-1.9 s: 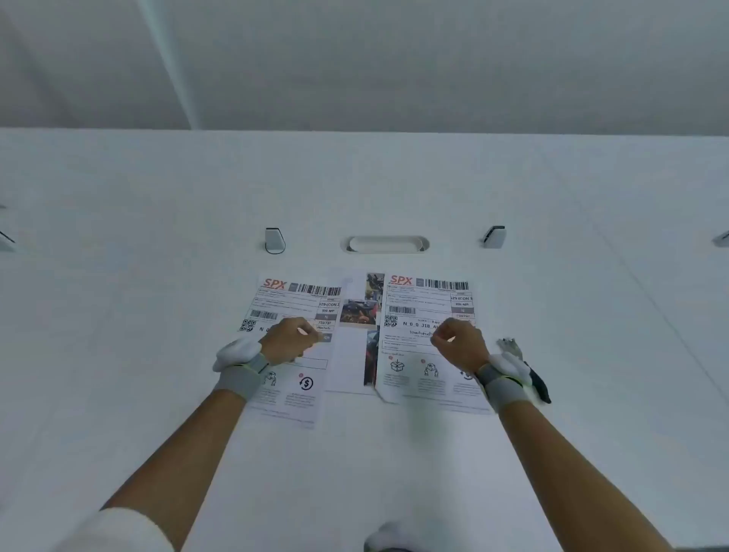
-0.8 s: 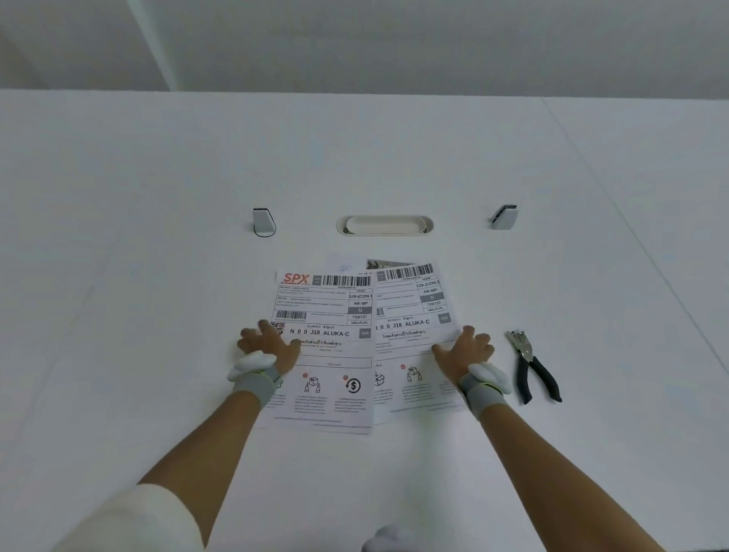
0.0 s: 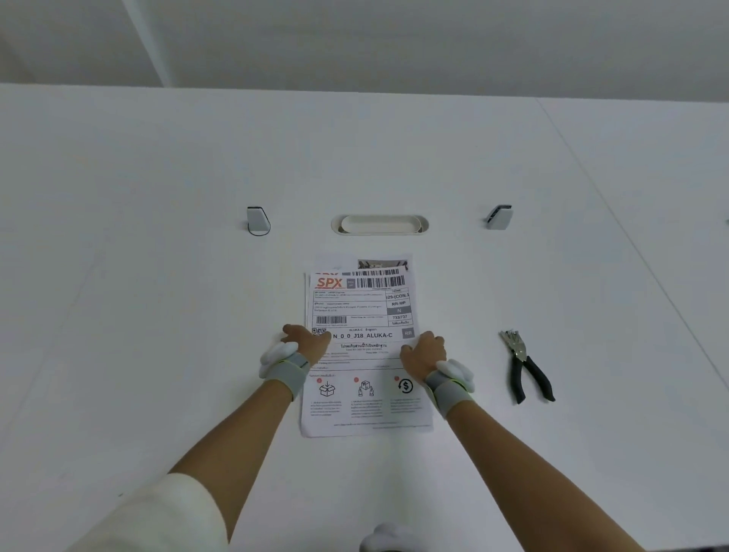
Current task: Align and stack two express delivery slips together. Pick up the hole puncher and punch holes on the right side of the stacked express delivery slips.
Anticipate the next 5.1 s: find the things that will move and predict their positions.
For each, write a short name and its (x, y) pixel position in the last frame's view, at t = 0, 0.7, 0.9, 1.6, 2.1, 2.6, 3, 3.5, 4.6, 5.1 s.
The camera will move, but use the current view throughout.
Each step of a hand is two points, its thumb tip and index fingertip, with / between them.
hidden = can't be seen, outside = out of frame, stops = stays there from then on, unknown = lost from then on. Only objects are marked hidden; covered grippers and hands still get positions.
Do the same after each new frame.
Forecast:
SPX delivery slip: (364, 352) (383, 270) (394, 266) (397, 298) (392, 297) (393, 312) (390, 313) (385, 319) (358, 307) (341, 293)
paper sheet with color photos: (367, 263) (395, 147) (423, 149) hidden hidden hidden hidden hidden hidden hidden
black-handled hole puncher: (523, 363) (523, 363) (523, 363) (523, 363) (523, 363) (523, 363) (523, 363) (523, 363) (518, 361) (473, 317)
left hand: (328, 336)/(293, 336) (341, 284)/(340, 264) (346, 275)/(349, 254) (367, 275)/(363, 256) (364, 289)/(359, 268) (365, 277)/(355, 273) (361, 280)/(358, 274) (356, 285)/(354, 280) (342, 276)/(340, 272) (337, 254)/(335, 249)
right hand: (406, 347)/(421, 344) (434, 294)/(432, 271) (431, 277)/(432, 258) (435, 276)/(439, 259) (421, 291)/(428, 271) (422, 290)/(422, 285) (420, 294)/(419, 288) (414, 306)/(413, 298) (501, 371)/(520, 376) (473, 332)/(480, 328)

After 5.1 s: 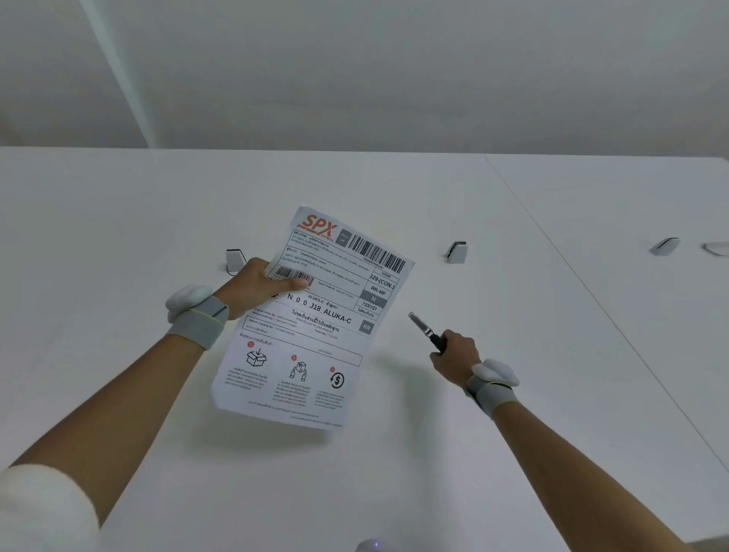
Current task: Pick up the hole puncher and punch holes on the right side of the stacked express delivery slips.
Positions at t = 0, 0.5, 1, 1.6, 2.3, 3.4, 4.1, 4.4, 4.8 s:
SPX delivery slip: (312, 316) (309, 326) (308, 331) (310, 332) (308, 325) (307, 324) (304, 328) (309, 331) (302, 325)
black-handled hole puncher: (434, 337) (426, 327) (426, 325) (422, 327) (414, 328) (416, 325) (411, 331) (410, 326) (410, 334)
right hand: (436, 353)/(443, 350) (423, 341)/(431, 339) (420, 339)/(431, 340) (416, 336)/(431, 344) (410, 337)/(422, 340) (409, 335)/(424, 339) (404, 336)/(415, 346) (408, 332)/(419, 343) (406, 341)/(415, 350)

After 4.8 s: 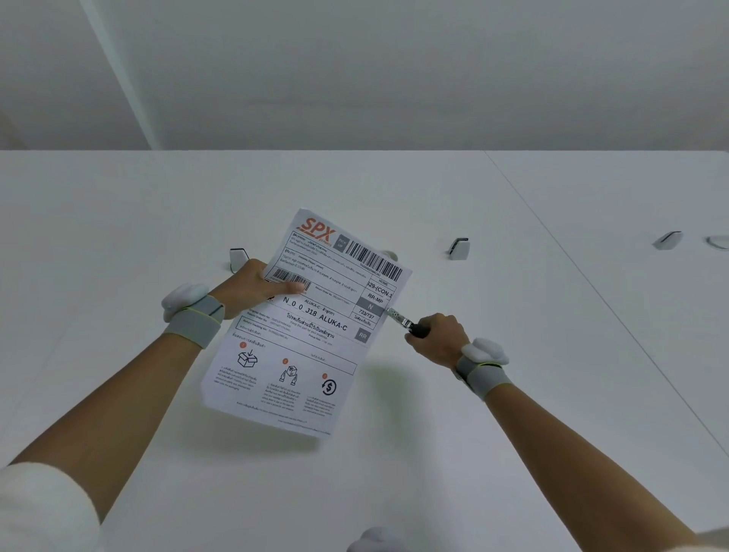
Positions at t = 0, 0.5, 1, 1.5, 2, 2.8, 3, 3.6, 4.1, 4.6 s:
SPX delivery slip: (306, 321) (315, 314) (317, 317) (321, 313) (317, 313) (314, 301) (317, 299) (317, 299) (317, 296) (307, 300)
black-handled hole puncher: (413, 327) (399, 341) (405, 335) (403, 339) (402, 340) (395, 352) (393, 360) (391, 366) (392, 366) (418, 362)
left hand: (303, 288)/(304, 283) (304, 281)/(303, 277) (307, 285)/(307, 279) (307, 280)/(307, 273) (305, 283)/(306, 275) (298, 270)/(299, 264) (297, 269)/(297, 263) (298, 268)/(298, 262) (298, 265)/(298, 259) (289, 271)/(289, 265)
right hand: (410, 336)/(419, 345) (399, 351)/(405, 351) (406, 344)/(410, 344) (406, 349)/(410, 350) (403, 346)/(418, 355) (396, 361)/(400, 357) (397, 367)/(400, 365) (397, 373)/(400, 371) (397, 370)/(411, 376) (407, 370)/(431, 370)

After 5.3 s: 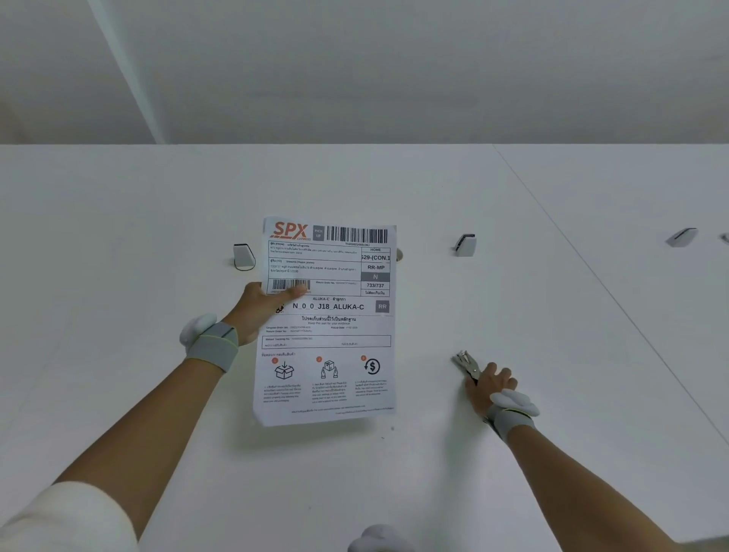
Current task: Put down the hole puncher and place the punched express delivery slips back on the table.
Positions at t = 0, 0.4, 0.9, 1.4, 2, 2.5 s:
SPX delivery slip: (328, 319) (345, 329) (354, 341) (368, 373) (363, 377) (363, 377)
left hand: (304, 290)/(304, 284) (320, 300)/(320, 298) (330, 314)/(327, 310) (331, 360)/(325, 352) (330, 362)/(310, 350) (335, 348)/(321, 334)
right hand: (471, 377)/(490, 377) (435, 307)/(425, 323) (404, 327)/(400, 330) (410, 358)/(410, 364) (405, 367)/(411, 370) (410, 356)/(421, 361)

